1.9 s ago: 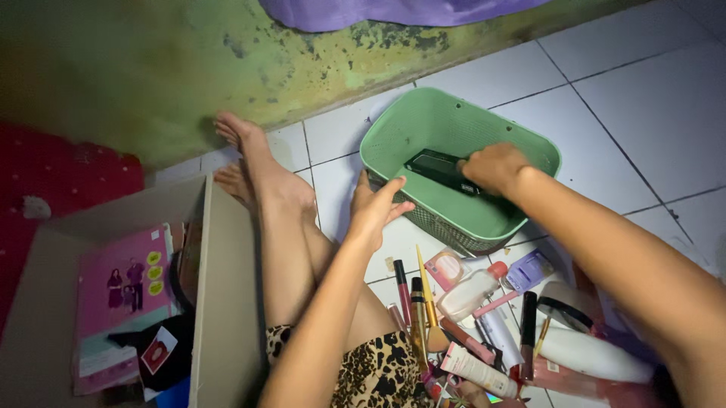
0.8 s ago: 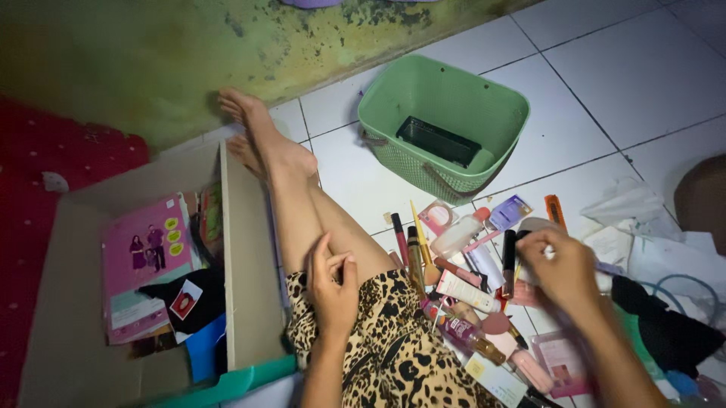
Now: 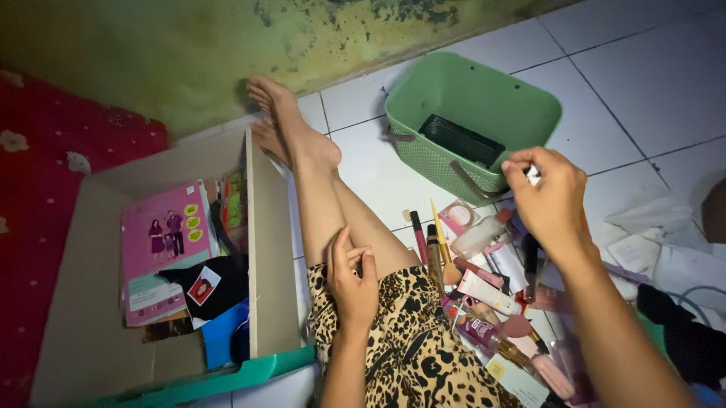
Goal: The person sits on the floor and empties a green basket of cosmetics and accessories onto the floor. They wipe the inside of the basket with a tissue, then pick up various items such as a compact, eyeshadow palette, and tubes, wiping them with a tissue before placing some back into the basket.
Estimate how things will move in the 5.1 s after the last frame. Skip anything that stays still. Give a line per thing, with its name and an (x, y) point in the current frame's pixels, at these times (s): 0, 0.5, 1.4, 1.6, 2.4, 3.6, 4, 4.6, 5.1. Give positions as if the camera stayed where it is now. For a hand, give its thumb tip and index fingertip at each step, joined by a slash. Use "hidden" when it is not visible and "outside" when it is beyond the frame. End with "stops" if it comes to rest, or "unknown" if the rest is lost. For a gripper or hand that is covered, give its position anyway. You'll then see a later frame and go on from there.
crumpled white tissue: (533, 175) (549, 227) hidden hidden (570, 291) (610, 316) (607, 317) (585, 307) (635, 284)
white printed paper slip: hidden hidden (577, 269) (577, 280) (496, 333) (466, 351) (461, 360) (463, 355) outside
left hand: (365, 252)/(346, 227) (366, 252)/(346, 227) (373, 261)/(354, 234) (389, 269)/(368, 239) (469, 338)/(468, 313) (386, 314)/(393, 319) (383, 316)/(389, 322) (391, 305)/(388, 307) (393, 295)/(389, 288)
right hand: (508, 168)/(513, 163) (529, 221)/(533, 211) (583, 261)/(588, 251) (580, 269)/(581, 259) (534, 278)/(531, 275) (571, 286)/(567, 296) (569, 288)/(565, 298) (546, 296)/(546, 295) (711, 266)/(711, 267)

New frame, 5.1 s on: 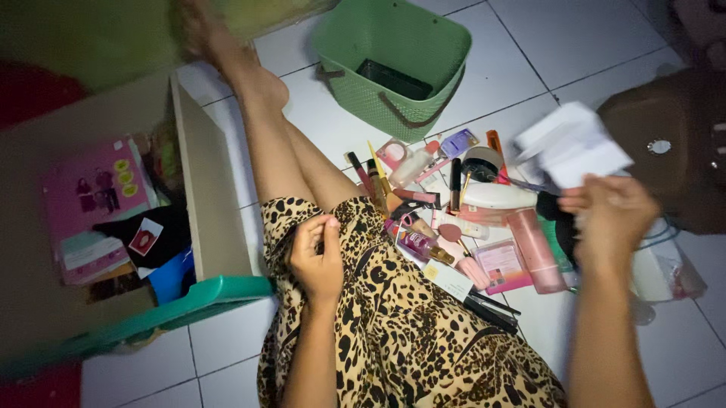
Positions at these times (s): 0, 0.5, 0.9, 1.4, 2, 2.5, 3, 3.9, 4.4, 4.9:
crumpled white tissue: (532, 198) (565, 186) (502, 203) (404, 231) (308, 248) (319, 236) (348, 207) (346, 202) (377, 194) (385, 116)
white printed paper slip: (576, 145) (612, 141) (612, 141) hidden hidden hidden hidden hidden hidden hidden
round black powder compact: (482, 164) (482, 164) (476, 160) (362, 228) (335, 228) (349, 235) (348, 230) (348, 232) (351, 211) (412, 38)
left hand: (332, 220)/(329, 215) (335, 221)/(338, 222) (345, 226)/(348, 219) (324, 219)/(359, 201) (303, 225)/(341, 213) (320, 222)/(347, 221) (344, 222)/(347, 207) (348, 226)/(341, 205) (331, 189)/(330, 179) (329, 124)/(320, 120)
right hand: (586, 180)/(586, 181) (544, 181)/(555, 168) (475, 164)/(492, 146) (377, 224)/(372, 195) (352, 262)/(316, 248) (350, 250)/(324, 236) (370, 211)/(351, 199) (371, 212)/(353, 199) (349, 213)/(343, 187) (413, 26)/(416, 34)

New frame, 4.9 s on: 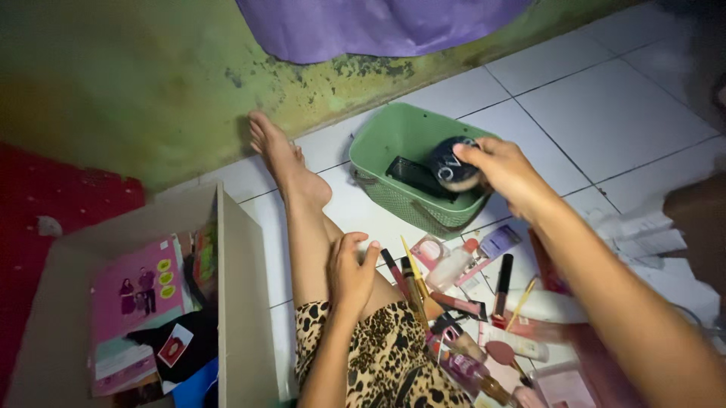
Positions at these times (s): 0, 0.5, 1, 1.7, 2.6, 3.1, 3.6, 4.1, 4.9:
crumpled white tissue: (433, 233) (433, 181) (439, 174) (452, 159) outside stops
round black powder compact: (456, 163) (452, 186) hidden hidden hidden hidden hidden hidden hidden
black eyeshadow palette box: (420, 178) (420, 178) (420, 178) (412, 157) (347, 407) outside outside outside (341, 405)
left hand: (374, 245)/(365, 240) (392, 247)/(382, 231) (382, 249)/(374, 234) (374, 260)/(355, 240) (295, 381)/(295, 363) (303, 385)/(301, 365) (309, 386)/(288, 366) (309, 387)/(284, 371) outside/(255, 377)
right hand: (457, 154)/(459, 157) (410, 176)/(413, 180) (457, 190)/(459, 182) (435, 184)/(448, 169) outside outside outside outside outside/(424, 378)

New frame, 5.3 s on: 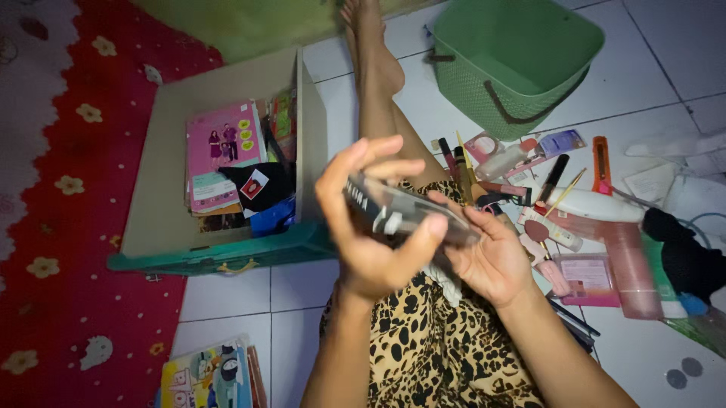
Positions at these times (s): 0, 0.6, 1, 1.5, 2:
black eyeshadow palette box: (403, 212) (338, 227) (289, 207) (351, 179) (358, 187)
glossy black eyeshadow palette: hidden (443, 256) (463, 231) (517, 224) (517, 214)
left hand: (437, 223)/(360, 156) (347, 244)/(257, 169) (216, 184)/(227, 183) (295, 173)/(305, 166) (311, 176)/(294, 180)
right hand: (473, 208)/(437, 197) (445, 233)/(424, 238) (508, 233)/(498, 220) (567, 243)/(553, 220) (551, 246)/(568, 221)

